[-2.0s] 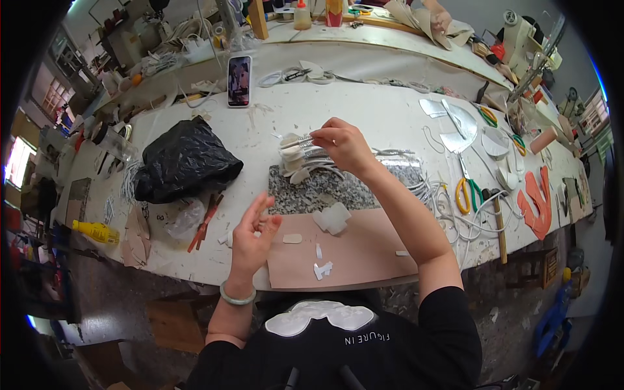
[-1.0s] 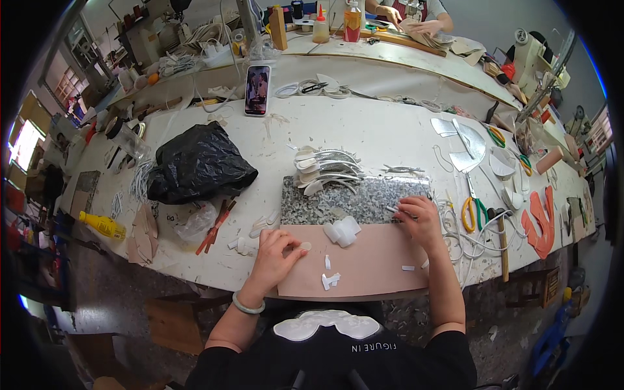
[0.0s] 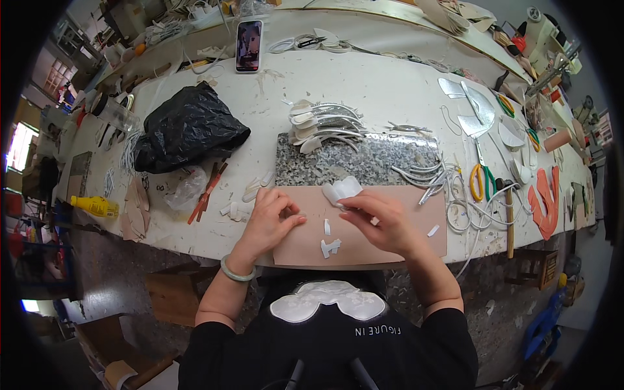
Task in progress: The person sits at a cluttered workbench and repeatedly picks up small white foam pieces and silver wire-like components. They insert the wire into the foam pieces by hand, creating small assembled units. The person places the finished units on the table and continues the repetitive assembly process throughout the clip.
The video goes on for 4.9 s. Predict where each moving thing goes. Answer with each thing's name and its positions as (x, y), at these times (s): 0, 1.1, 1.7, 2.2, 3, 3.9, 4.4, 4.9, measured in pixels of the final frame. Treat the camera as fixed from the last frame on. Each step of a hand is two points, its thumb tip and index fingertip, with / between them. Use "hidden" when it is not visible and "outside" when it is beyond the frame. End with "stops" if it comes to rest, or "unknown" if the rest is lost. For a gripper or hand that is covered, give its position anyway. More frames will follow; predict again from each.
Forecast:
beige oval adhesive tab: (297, 215) (318, 217) (333, 217) (328, 220) (330, 234) (331, 240) (350, 240) (332, 226)
short silver cord: (345, 207) (327, 232) (366, 232) (360, 212) (347, 237) (351, 238) (373, 239) (355, 232)
thin white foam piece: hidden hidden hidden hidden hidden hidden (329, 190) (322, 216)
left hand: (301, 220)/(294, 212) (312, 223)/(319, 217) (314, 214)/(324, 220) (322, 226)/(324, 210) (329, 236)/(331, 220) (332, 243)/(335, 217) (326, 200)/(333, 176) (310, 218)/(318, 209)
right hand: (345, 218)/(345, 205) (337, 236)/(328, 214) (353, 228)/(353, 216) (356, 224)/(355, 202) (350, 242)/(342, 234) (341, 248)/(344, 240) (362, 248)/(365, 241) (352, 240)/(353, 230)

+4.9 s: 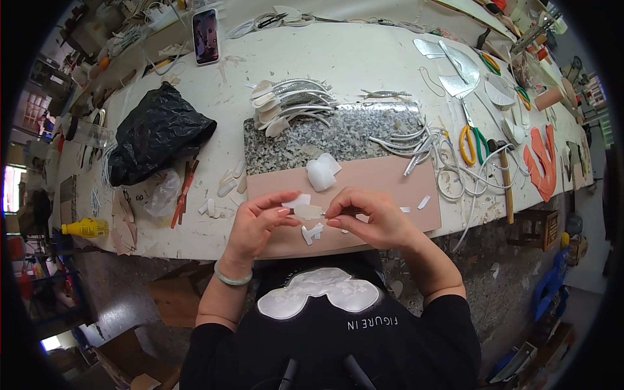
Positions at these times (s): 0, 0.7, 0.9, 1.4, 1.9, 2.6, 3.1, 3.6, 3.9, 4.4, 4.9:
beige oval adhesive tab: (308, 212) (301, 212) (300, 212) (299, 214) (301, 214) (270, 125) (269, 87) hidden hidden hidden hidden
short silver cord: (333, 214) (330, 215) (330, 215) (330, 215) (331, 218) (297, 119) hidden hidden hidden hidden hidden
thin white foam piece: (297, 202) (298, 209) (297, 209) (295, 211) (299, 213) (268, 125) (267, 87) hidden hidden hidden hidden
small bunch of silver cords: (386, 94) (386, 94) (386, 94) (386, 94) (386, 94) (386, 94) (386, 94) (377, 94) (375, 89) (397, 131) hidden
left hand: (284, 206)/(293, 195) (288, 214)/(300, 191) (287, 218)/(298, 192) (297, 222)/(297, 194) (302, 221)/(303, 199) (243, 188)/(225, 157) (229, 195)/(224, 179) (231, 183)/(227, 169) (241, 184)/(235, 169) (272, 169)/(264, 154) (224, 165)/(224, 165)
right hand: (332, 224)/(332, 213) (330, 221)/(331, 211) (330, 221)/(331, 211) (327, 221)/(331, 213) (318, 229)/(313, 205) (288, 128)/(282, 122) (274, 92)/(274, 81) (375, 97)/(375, 91) (383, 91)/(378, 90) (407, 137)/(407, 128) (425, 127)/(423, 116)

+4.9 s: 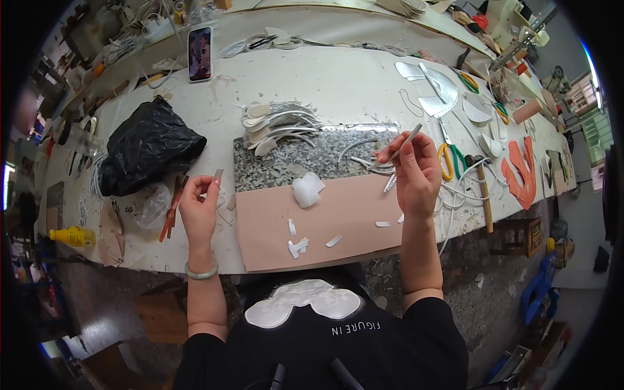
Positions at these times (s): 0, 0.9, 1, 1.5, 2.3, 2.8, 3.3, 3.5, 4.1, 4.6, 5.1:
beige oval adhesive tab: (217, 176) (294, 207) (297, 208) (301, 220) (301, 227) (307, 230) (291, 231) (294, 227) (291, 226) (294, 228) (297, 227)
short silver cord: (407, 142) (365, 192) (347, 208) (318, 226) (324, 233) (332, 228) (332, 223) (315, 229) stops
left hand: (214, 181)/(214, 181) (278, 216)/(275, 195) (282, 219)/(279, 200) (296, 229)/(288, 207) (295, 230)/(287, 208) (302, 239)/(303, 230) (288, 234)/(281, 225) (291, 230)/(292, 218) stops
right hand: (404, 147)/(402, 137) (337, 205)/(328, 195) (336, 216)/(327, 200) (314, 231)/(308, 218) (320, 236)/(311, 223) (321, 233)/(315, 226) (323, 237)/(322, 227) (323, 238)/(315, 225) (324, 233)/(316, 226) (321, 228)/(318, 233) (319, 228)/(313, 231)

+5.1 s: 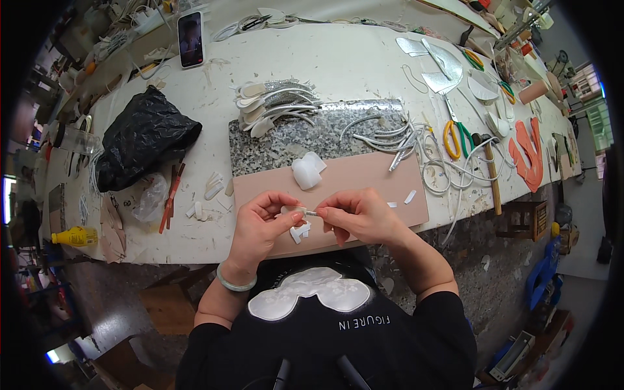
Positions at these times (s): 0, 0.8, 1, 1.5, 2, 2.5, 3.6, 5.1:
beige oval adhesive tab: (297, 211) (328, 202) (320, 198) (309, 202) (304, 207) (302, 217) (287, 192) (280, 192)
short silver cord: (316, 214) (354, 207) (347, 204) (330, 200) (327, 209) (335, 212) (313, 203) (303, 198)
thin white foam piece: hidden (304, 168) (300, 171) (274, 187) (287, 200) (282, 195) (283, 189) (278, 191)
left hand: (296, 213)/(295, 200) (313, 177)/(304, 159) (306, 177)/(298, 164) (270, 191)/(280, 185) (291, 216)/(292, 187) (279, 195)/(288, 184) (280, 201)/(277, 170) (278, 199)/(272, 180)
right hand: (320, 210)/(315, 214) (337, 210)/(340, 210) (333, 205)/(330, 205) (322, 205)/(316, 199) (324, 217)/(322, 209) (318, 221)/(314, 212) (306, 205)/(313, 202) (290, 203)/(294, 198)

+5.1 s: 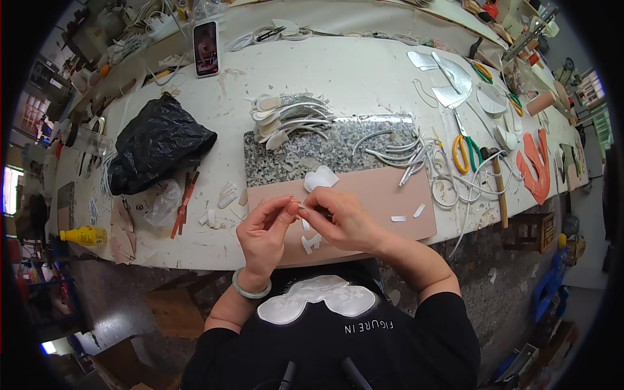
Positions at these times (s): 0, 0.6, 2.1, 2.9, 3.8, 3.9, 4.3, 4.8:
beige oval adhesive tab: (294, 204) (263, 107) hidden hidden hidden hidden hidden hidden
short silver cord: (316, 211) (297, 95) hidden hidden hidden hidden hidden hidden
thin white foam piece: (293, 203) (261, 107) hidden hidden hidden hidden hidden hidden
beige oval adhesive tab: hidden hidden (228, 196) (300, 198) (331, 199) (325, 192) (318, 208) (316, 211)
short silver cord: hidden hidden (418, 117) (380, 166) (376, 177) (346, 207) (336, 220) (389, 190)
left hand: (292, 210)/(286, 191) (253, 206)/(248, 189) (230, 205)/(221, 202) (293, 203)/(296, 197) (320, 202)/(327, 192) (318, 205)/(323, 187) (315, 217)/(314, 188) (301, 218)/(307, 202)
right hand: (304, 215)/(307, 210) (278, 108)/(273, 102) (417, 123)/(418, 107) (403, 144)/(392, 128) (350, 195)/(350, 177) (336, 210)/(332, 197) (337, 223)/(327, 209) (366, 201)/(364, 208)

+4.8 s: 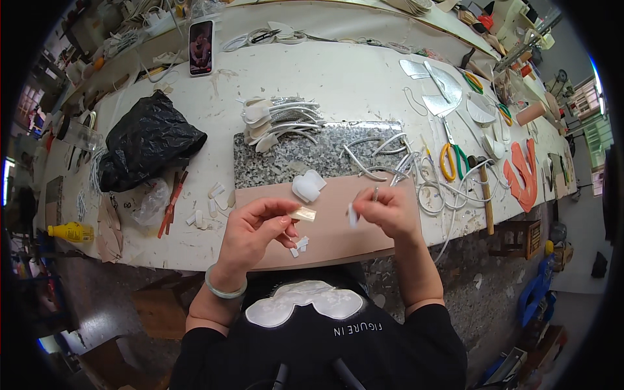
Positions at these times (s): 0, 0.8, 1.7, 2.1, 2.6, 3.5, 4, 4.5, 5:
beige oval adhesive tab: (303, 214) (294, 223) (299, 227) (298, 231) (321, 219) (303, 225) stops
short silver cord: (375, 195) (316, 224) (317, 232) (327, 235) (346, 222) (332, 223) (333, 222) (332, 225) (328, 225)
thin white foam piece: hidden hidden hidden hidden (311, 180) (305, 219) (300, 227) stops
left hand: (288, 220)/(295, 205) (293, 232)/(293, 220) (299, 234)/(298, 224) (302, 238)/(301, 226) (306, 195)/(310, 180) (294, 218)/(307, 207) (291, 229)/(308, 212) (289, 232)/(305, 214) (300, 232)/(304, 215)
right hand: (353, 206)/(351, 212) (324, 230)/(318, 224) (320, 237)/(317, 232) (313, 245)/(319, 239) (336, 232)/(336, 224) (327, 234)/(325, 224) stops

